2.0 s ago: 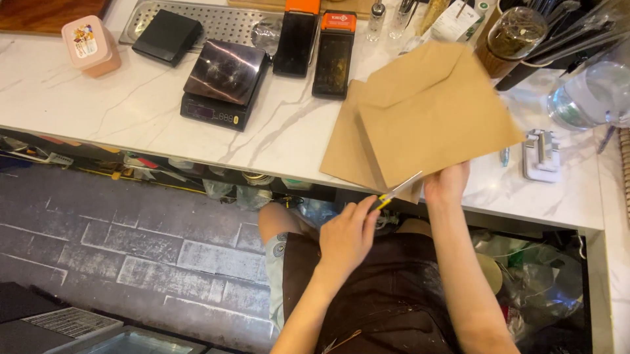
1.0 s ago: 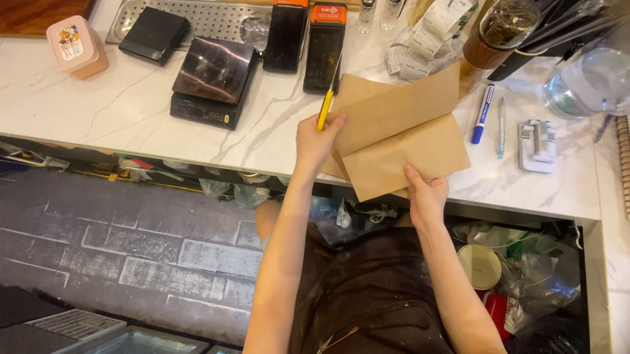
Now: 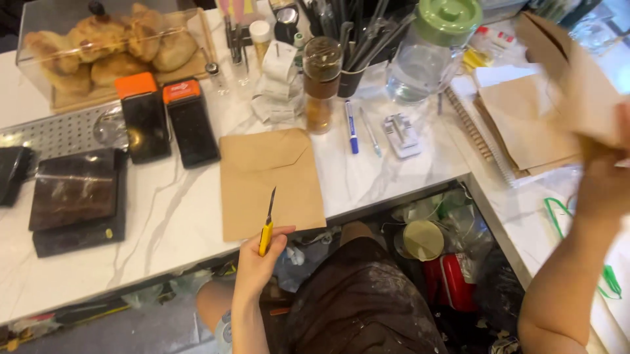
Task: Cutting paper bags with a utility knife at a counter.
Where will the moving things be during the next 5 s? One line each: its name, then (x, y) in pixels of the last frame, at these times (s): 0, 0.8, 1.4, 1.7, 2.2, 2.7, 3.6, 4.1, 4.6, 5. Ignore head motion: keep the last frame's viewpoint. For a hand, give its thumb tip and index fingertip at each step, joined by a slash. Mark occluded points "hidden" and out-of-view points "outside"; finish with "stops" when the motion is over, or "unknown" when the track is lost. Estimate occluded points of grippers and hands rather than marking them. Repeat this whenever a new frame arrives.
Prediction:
yellow utility knife: (268, 226) (270, 224) (230, 209) (228, 209) (223, 214) (246, 250) (247, 248) (238, 237) (228, 218) (225, 216)
brown paper bag: (423, 144) (550, 110) hidden hidden hidden hidden hidden hidden hidden hidden
brown paper bag: (271, 183) (271, 183) (267, 171) (267, 170) (265, 171) (267, 172) (267, 174) (266, 168) stops
left hand: (285, 238)/(290, 231) (279, 228)/(278, 224) (239, 220)/(228, 219) (236, 219)/(226, 216) (246, 220)/(226, 208) (238, 272)/(233, 261) (250, 266)/(241, 256) (241, 253)/(233, 244) (230, 235)/(224, 226) (224, 228)/(219, 221)

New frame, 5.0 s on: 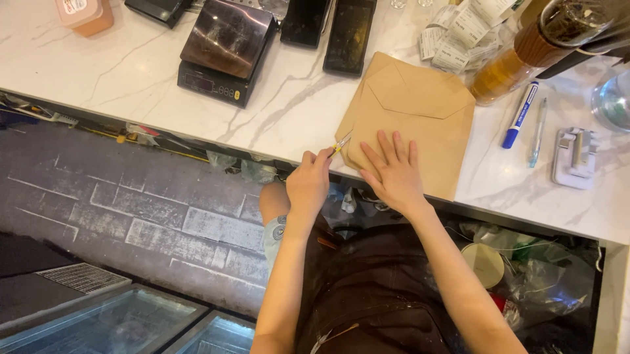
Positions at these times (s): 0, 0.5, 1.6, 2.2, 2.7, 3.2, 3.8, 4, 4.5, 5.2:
yellow utility knife: (338, 148) (340, 140) (343, 167) (380, 199) (367, 192) (347, 185) (334, 182) (335, 179) (333, 167) (339, 139)
brown paper bag: (411, 126) (411, 125) (416, 127) (427, 116) (423, 120) (411, 122) stops
left hand: (330, 159)/(330, 149) (331, 154)/(330, 144) (329, 178)/(328, 165) (366, 209)/(363, 199) (360, 201)/(354, 195) (344, 194)/(337, 188) (330, 193)/(323, 186) (332, 189)/(325, 182) (328, 177)/(321, 171) (336, 148)/(328, 144)
right hand: (362, 173)/(364, 143) (362, 177)/(363, 143) (380, 157)/(385, 130) (456, 135)/(457, 127) (445, 151)/(444, 143) (406, 179)/(410, 145) (378, 176)/(367, 151) stops

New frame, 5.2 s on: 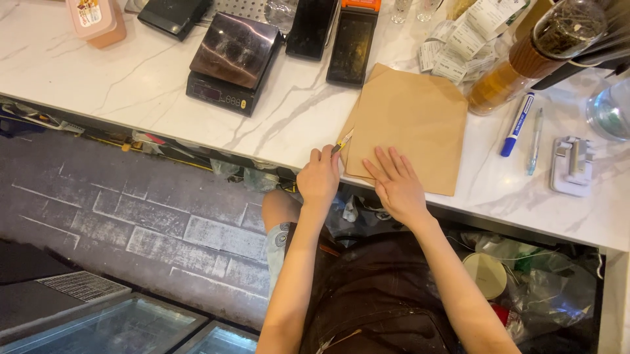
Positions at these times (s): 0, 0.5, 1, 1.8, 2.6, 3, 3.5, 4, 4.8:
yellow utility knife: (341, 146) (339, 145) (331, 176) (374, 189) (339, 141) (357, 182) (326, 166) (338, 202) (338, 137)
brown paper bag: (407, 130) (409, 131) (563, 187) outside hidden hidden hidden hidden hidden
brown paper bag: (346, 143) (346, 143) (346, 143) (346, 143) (413, 135) (415, 164) (414, 164) (386, 152) (407, 136)
left hand: (338, 154)/(330, 150) (332, 157)/(324, 155) (323, 193)/(321, 182) (366, 203)/(362, 195) (347, 150)/(337, 143) (364, 187)/(358, 188) (343, 173)/(334, 179) (351, 198)/(331, 185) (335, 151)/(331, 138)
right hand: (378, 180)/(366, 159) (381, 179)/(371, 157) outside/(626, 219) (620, 246)/(621, 235) (390, 198)/(387, 168) (439, 212)/(427, 206) (477, 180)/(465, 178) (405, 197)/(401, 179) (397, 199)/(401, 179)

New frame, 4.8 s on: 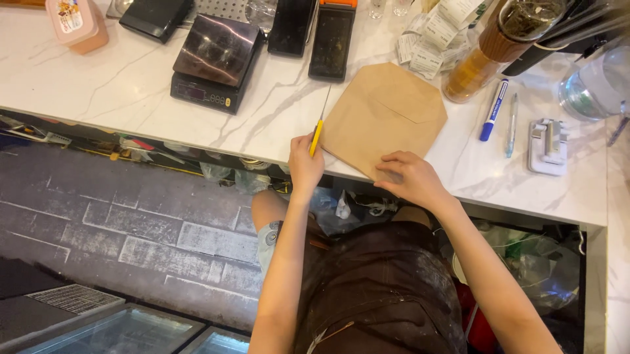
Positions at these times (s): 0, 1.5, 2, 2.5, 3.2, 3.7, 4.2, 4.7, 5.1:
yellow utility knife: (319, 130) (331, 127) (329, 128) (331, 131) (334, 134) (322, 149) (322, 142) (318, 141) (322, 137)
left hand: (316, 144)/(312, 131) (350, 141)/(344, 132) (349, 142)/(342, 133) (351, 147)/(343, 134) (327, 146)/(322, 147) (321, 160)/(314, 158) (332, 159)/(322, 149) (330, 160)/(323, 155) (329, 155)/(314, 149)
right hand: (378, 186)/(380, 166) (363, 168)/(373, 145) (364, 168)/(373, 147) (367, 166)/(373, 148) (354, 169)/(364, 139) (338, 164)/(345, 133) stops

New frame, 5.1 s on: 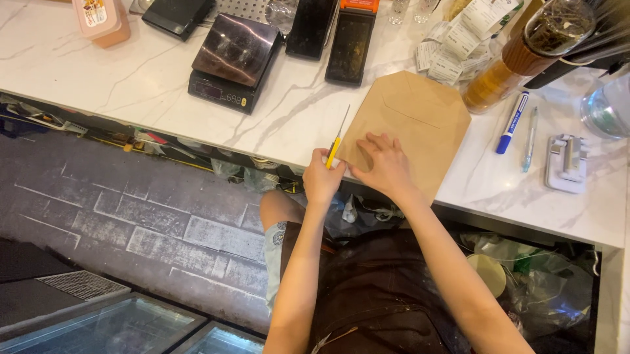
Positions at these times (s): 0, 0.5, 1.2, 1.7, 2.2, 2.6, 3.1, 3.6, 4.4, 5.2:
yellow utility knife: (337, 144) (335, 142) (335, 142) (353, 147) (335, 197) (334, 184) (334, 180) (336, 174) (333, 171) (340, 149)
left hand: (343, 162)/(328, 155) (345, 158)/(342, 157) (350, 160)/(343, 143) (348, 161)/(343, 155) (324, 213)/(325, 199) (330, 201)/(329, 187) (330, 198)/(328, 182) (331, 196)/(330, 180) (330, 183)/(329, 170) (335, 160)/(335, 147)
right hand: (352, 169)/(361, 143) (353, 165)/(363, 143) (358, 165)/(364, 143) (364, 163)/(361, 143) (370, 166)/(361, 146) (366, 169)/(360, 148) (359, 153)/(364, 128) (355, 155)/(360, 128) (355, 156)/(367, 127) (346, 169)/(367, 128)

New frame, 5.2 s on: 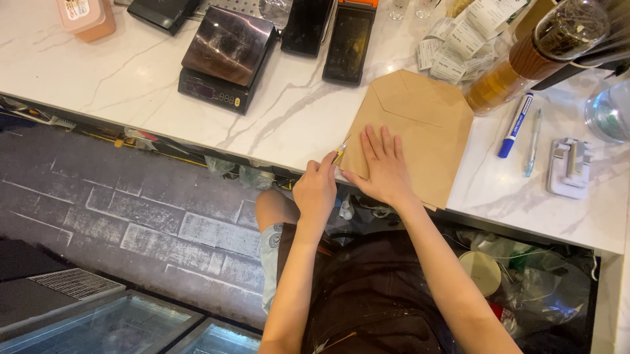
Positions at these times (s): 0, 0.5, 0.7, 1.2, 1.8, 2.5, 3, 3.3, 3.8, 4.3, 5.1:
yellow utility knife: (339, 154) (339, 148) (339, 145) (338, 144) (322, 146) (377, 171) (354, 169) (352, 200) (337, 192) (325, 183) (327, 174)
brown paper bag: (408, 136) (408, 137) (408, 137) (406, 138) (411, 128) (430, 121) (405, 126) (404, 121) (406, 131) stops
left hand: (334, 166)/(333, 152) (331, 160)/(331, 149) (331, 159)/(331, 147) (330, 159)/(331, 146) (320, 163)/(318, 150) (392, 191)/(358, 156) (358, 179)/(344, 159) (341, 215)/(343, 198) (332, 208)/(332, 191) (319, 199)/(316, 182) (323, 185)/(318, 171)
right hand: (344, 174)/(367, 132) (345, 174)/(367, 132) (345, 174)/(367, 131) (352, 168)/(364, 137) (393, 141)/(391, 134) (452, 156)/(476, 149) (392, 177)/(383, 150) (387, 170)/(384, 145) (393, 175)/(389, 151) (381, 179)/(374, 153) (376, 178)/(367, 155)

